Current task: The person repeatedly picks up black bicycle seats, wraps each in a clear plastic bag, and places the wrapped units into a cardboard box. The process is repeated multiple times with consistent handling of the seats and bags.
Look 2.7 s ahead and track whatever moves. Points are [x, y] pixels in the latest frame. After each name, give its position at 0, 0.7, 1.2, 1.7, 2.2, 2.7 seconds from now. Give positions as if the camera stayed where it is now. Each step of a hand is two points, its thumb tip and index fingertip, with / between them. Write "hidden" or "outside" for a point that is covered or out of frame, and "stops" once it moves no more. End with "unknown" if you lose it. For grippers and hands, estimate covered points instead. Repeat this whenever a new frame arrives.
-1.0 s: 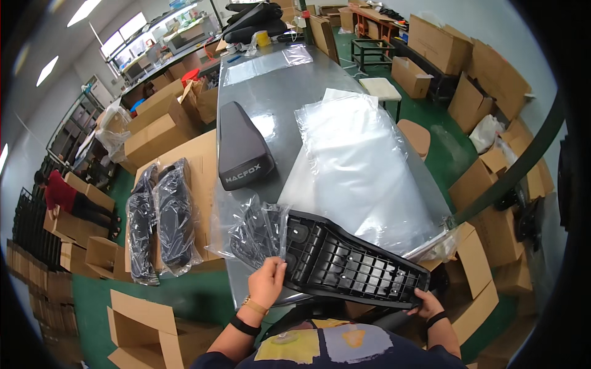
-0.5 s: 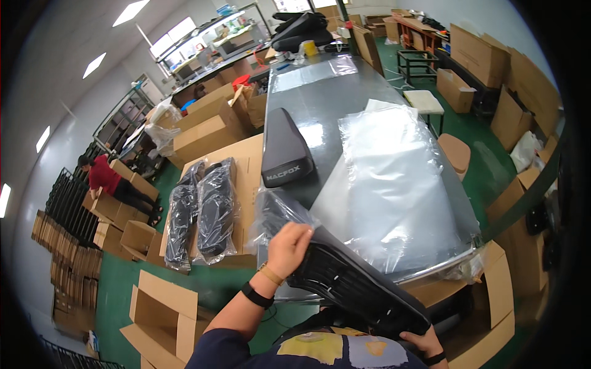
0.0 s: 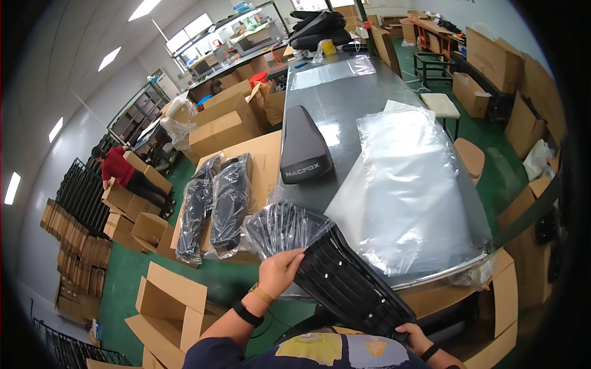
black bicycle seat: [332, 268] [249, 232] [228, 229] [227, 219] [245, 209] [239, 190]
clear plastic bag: [282, 229] [239, 211] [220, 213] [223, 208] [241, 204] [240, 190]
left hand: [301, 256]/[303, 248] [281, 240]/[282, 235] [250, 239]/[252, 236] [253, 237]/[255, 236] [264, 231]/[266, 223] [271, 259]/[272, 248]
right hand: [397, 330]/[386, 320] [300, 306]/[307, 288] [276, 301]/[288, 287] [269, 281]/[283, 268] [271, 245]/[266, 242] [282, 252]/[282, 250]

